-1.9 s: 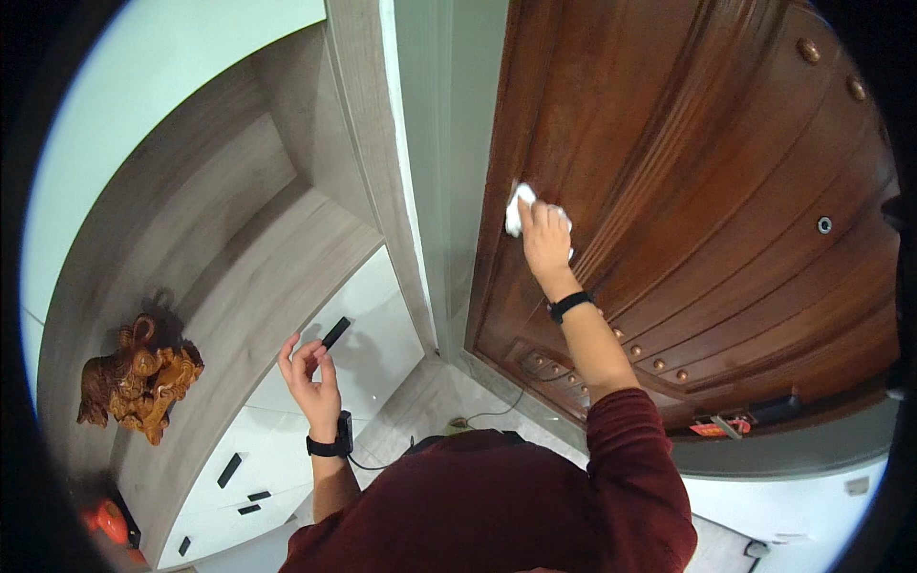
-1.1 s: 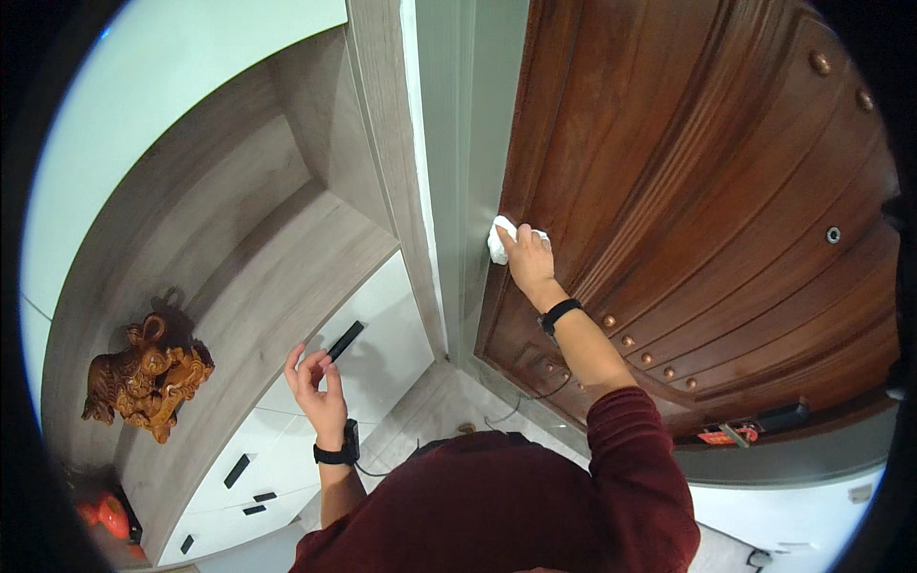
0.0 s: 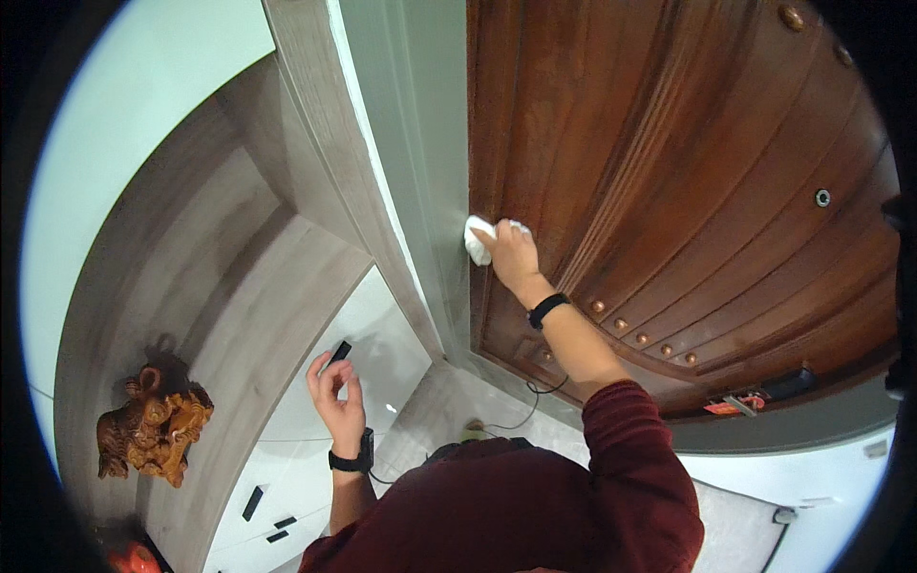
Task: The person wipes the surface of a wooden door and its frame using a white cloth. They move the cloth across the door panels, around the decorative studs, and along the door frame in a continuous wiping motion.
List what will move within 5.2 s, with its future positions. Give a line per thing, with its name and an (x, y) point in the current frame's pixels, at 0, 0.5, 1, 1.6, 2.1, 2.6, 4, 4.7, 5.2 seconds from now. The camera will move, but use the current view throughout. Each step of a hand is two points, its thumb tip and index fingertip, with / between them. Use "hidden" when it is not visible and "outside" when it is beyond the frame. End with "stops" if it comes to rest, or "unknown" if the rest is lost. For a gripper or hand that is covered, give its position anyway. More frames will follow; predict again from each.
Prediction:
white cloth: (484, 239) (504, 263) (558, 368) (623, 246) (646, 267) (670, 272) (640, 329) (641, 305) (715, 284)
left hand: (351, 374)/(347, 363) (439, 366)/(446, 354) (449, 365)/(456, 355) (444, 362)/(450, 353) (445, 357)/(452, 347) (443, 361)/(449, 352) (453, 355)/(458, 345) (471, 350)/(480, 342) (463, 357)/(470, 348)
right hand: (497, 246)/(476, 229) (524, 277)/(489, 260) (497, 494)/(531, 411) (626, 261)/(618, 243) (652, 282)/(643, 267) (666, 290)/(663, 273) (647, 339)/(640, 322) (648, 313)/(640, 298) (713, 297)/(715, 279)

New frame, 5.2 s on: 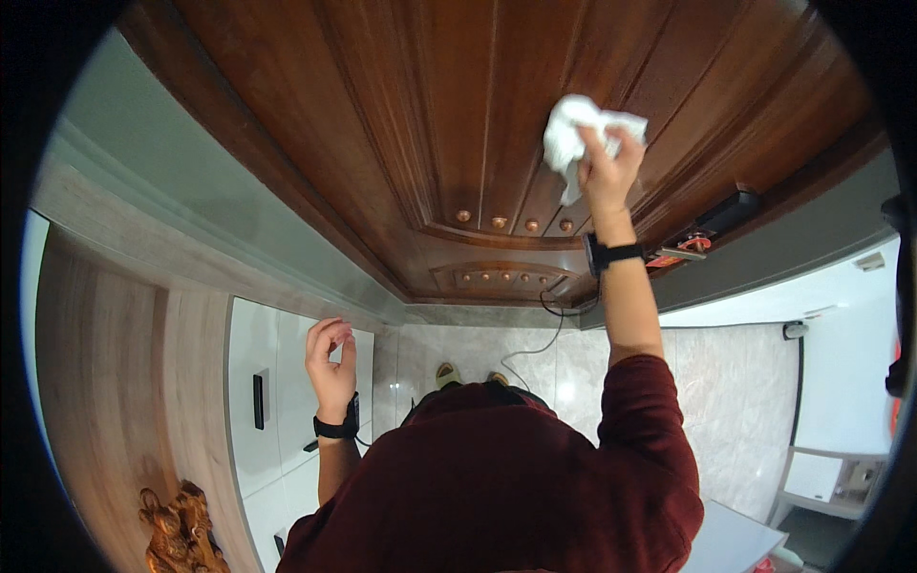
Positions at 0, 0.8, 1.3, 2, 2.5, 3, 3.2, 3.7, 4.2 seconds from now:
white cloth: (582, 136) (606, 204) (654, 159) (703, 131) (689, 140) (600, 222) (630, 246) (679, 251) (683, 260)
left hand: (346, 337)/(346, 326) (351, 338)/(353, 327) (357, 324)/(360, 315) (369, 313)/(372, 304) (369, 307)/(372, 298) (343, 304)/(345, 295) (344, 295)/(346, 286) (388, 288)/(391, 279) (459, 267)/(464, 259)
right hand: (587, 151)/(577, 131) (588, 211)/(622, 186) (644, 152)/(695, 147) (667, 129)/(726, 117) (664, 148)/(700, 127) (611, 213)/(623, 212) (647, 243)/(645, 232) (674, 249)/(694, 247) (671, 263)/(693, 252)

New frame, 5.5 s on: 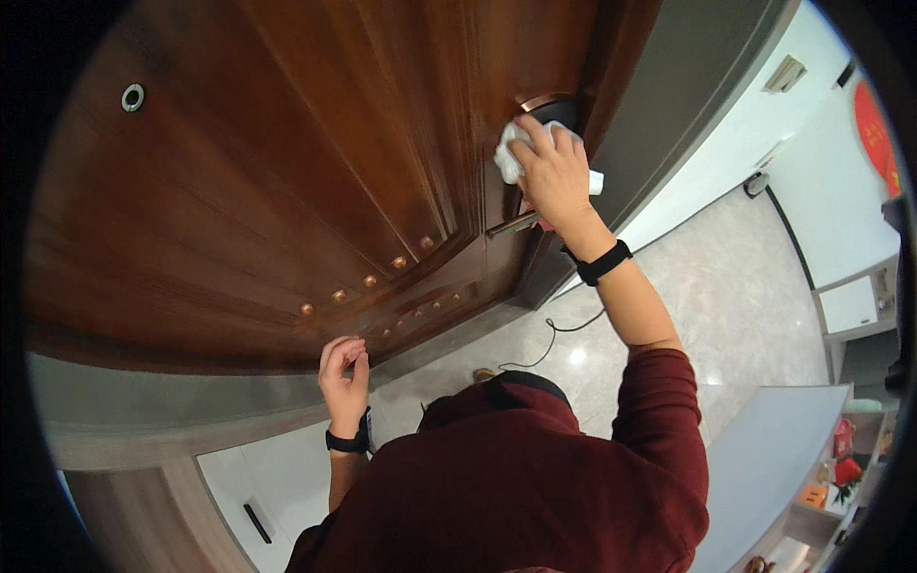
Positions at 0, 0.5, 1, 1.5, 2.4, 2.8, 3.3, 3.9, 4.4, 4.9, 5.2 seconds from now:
white cloth: (527, 152) (550, 122) (601, 148) (581, 177) (590, 193) (518, 171) (551, 239) (490, 213) (493, 249) (537, 276) (586, 196)
left hand: (360, 353)/(359, 343) (353, 362)/(351, 352) (360, 356)/(360, 345) (363, 357)/(362, 347) (350, 377)/(349, 367) (348, 385)/(345, 374) (345, 399)/(342, 389) (348, 394)/(346, 383) (346, 394)/(343, 385) (337, 407)/(334, 398) (346, 388)/(344, 378)
right hand: (527, 169)/(515, 144) (554, 124)/(565, 90) (604, 136)/(619, 123) (591, 177)/(589, 159) (592, 202)/(594, 180) (533, 184)/(515, 161) (549, 239)/(555, 214) (503, 199)/(505, 193) (504, 232)/(510, 234) (540, 264)/(547, 258) (588, 212)/(598, 193)

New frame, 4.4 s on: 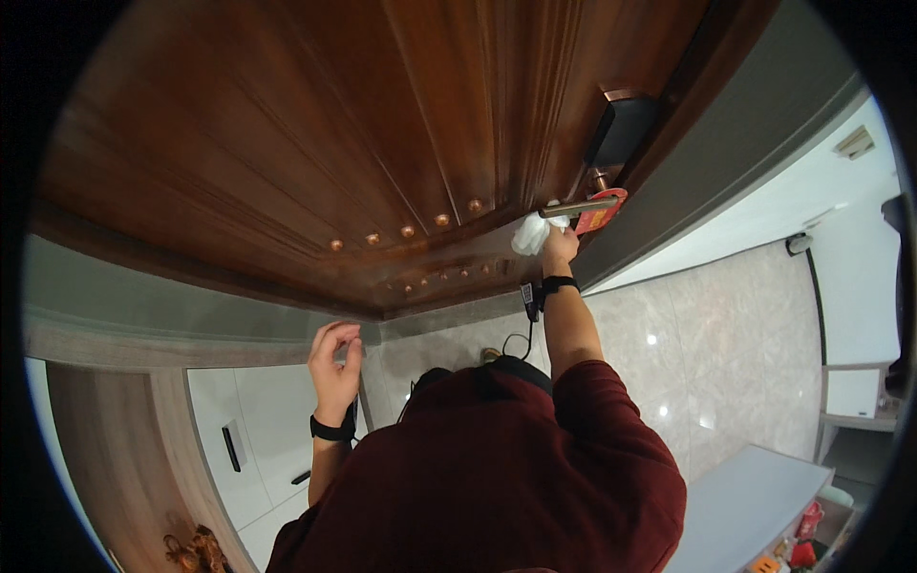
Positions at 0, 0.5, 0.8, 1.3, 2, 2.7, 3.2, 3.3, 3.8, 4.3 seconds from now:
white cloth: (534, 232) (571, 270) (642, 203) (621, 188) (616, 212) (606, 237) (599, 222) (597, 237) (634, 176) (642, 215)
left hand: (355, 339)/(355, 329) (343, 350)/(342, 340) (357, 334)/(357, 323) (378, 324)/(380, 313) (376, 328)/(377, 318) (374, 330)/(374, 321) (374, 335)/(375, 326) (374, 334)/(374, 324) (367, 347)/(366, 338) (359, 357)/(359, 348)
right hand: (550, 218)/(555, 221) (578, 258)/(586, 255) (640, 219)/(654, 203) (630, 194)/(635, 182) (623, 217)/(625, 202) (619, 234)/(621, 222) (613, 224)/(617, 211) (620, 229)/(620, 216) (636, 183)/(658, 150) (667, 222)/(662, 196)

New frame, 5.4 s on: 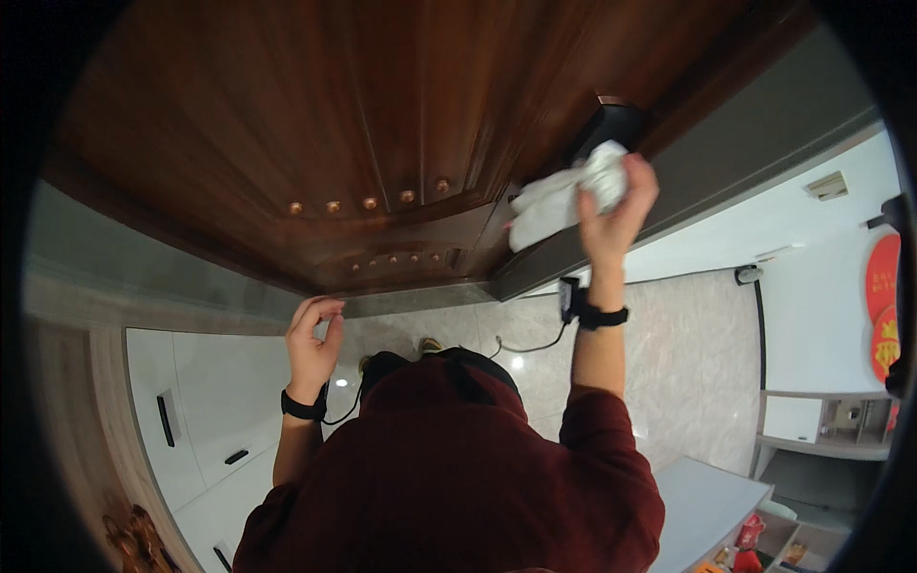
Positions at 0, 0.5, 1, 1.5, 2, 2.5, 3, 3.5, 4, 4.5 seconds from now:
white cloth: (576, 192) (572, 133) (545, 103) (507, 40) (432, 104) (376, 203) (311, 186) (282, 84) (135, 179) (195, 243)
left hand: (336, 316)/(338, 304) (323, 326)/(324, 315) (313, 332)/(314, 320) (328, 318)/(329, 306) (303, 337)/(302, 327) (277, 344)/(274, 334) (229, 333)/(225, 324) (195, 364)/(193, 358) (181, 381)/(177, 375) (181, 398)/(176, 393)
right hand: (579, 190)/(615, 157) (578, 138)/(582, 106) (538, 111)/(574, 74) (489, 70)/(499, 19) (446, 137)/(418, 100) (395, 199)/(362, 192) (317, 194)/(293, 191) (297, 100)/(268, 79) (165, 186)/(128, 192) (204, 246)/(181, 247)

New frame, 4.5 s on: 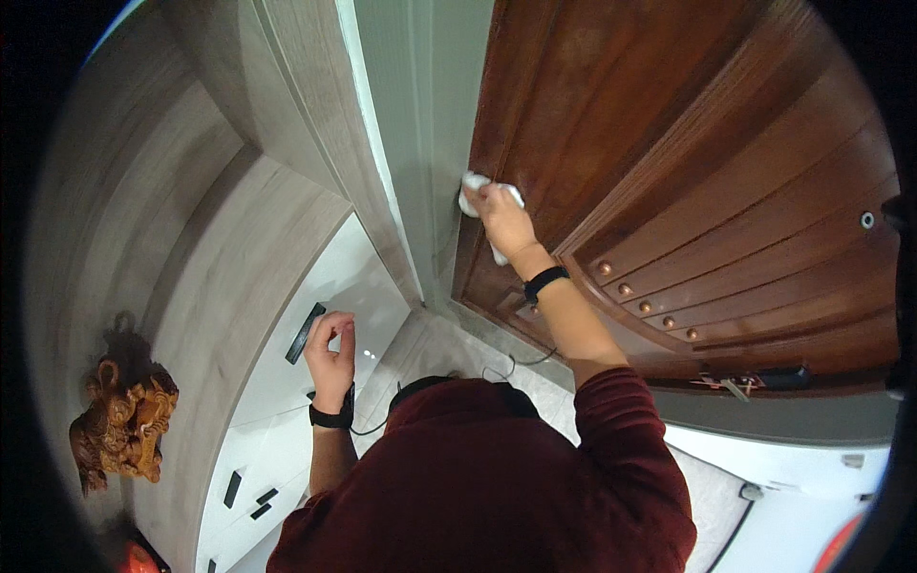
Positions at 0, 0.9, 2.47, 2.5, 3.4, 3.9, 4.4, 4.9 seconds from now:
white cloth: (481, 201) (474, 220) (489, 199) (501, 185) (621, 17) (551, 198) (672, 108) (704, 168)
left hand: (348, 325)/(349, 317) (341, 341)/(341, 335) (358, 322)/(361, 313) (358, 323)/(361, 314) (368, 316)/(372, 308) (372, 318)/(375, 312) (399, 313)/(404, 306) (402, 315)/(407, 308)
right hand: (486, 211)/(463, 190) (481, 239)/(461, 226) (503, 220)/(475, 193) (520, 210)/(493, 177) (630, 76)/(610, 25) (552, 190)/(532, 168) (685, 128)/(672, 89) (719, 218)/(720, 170)

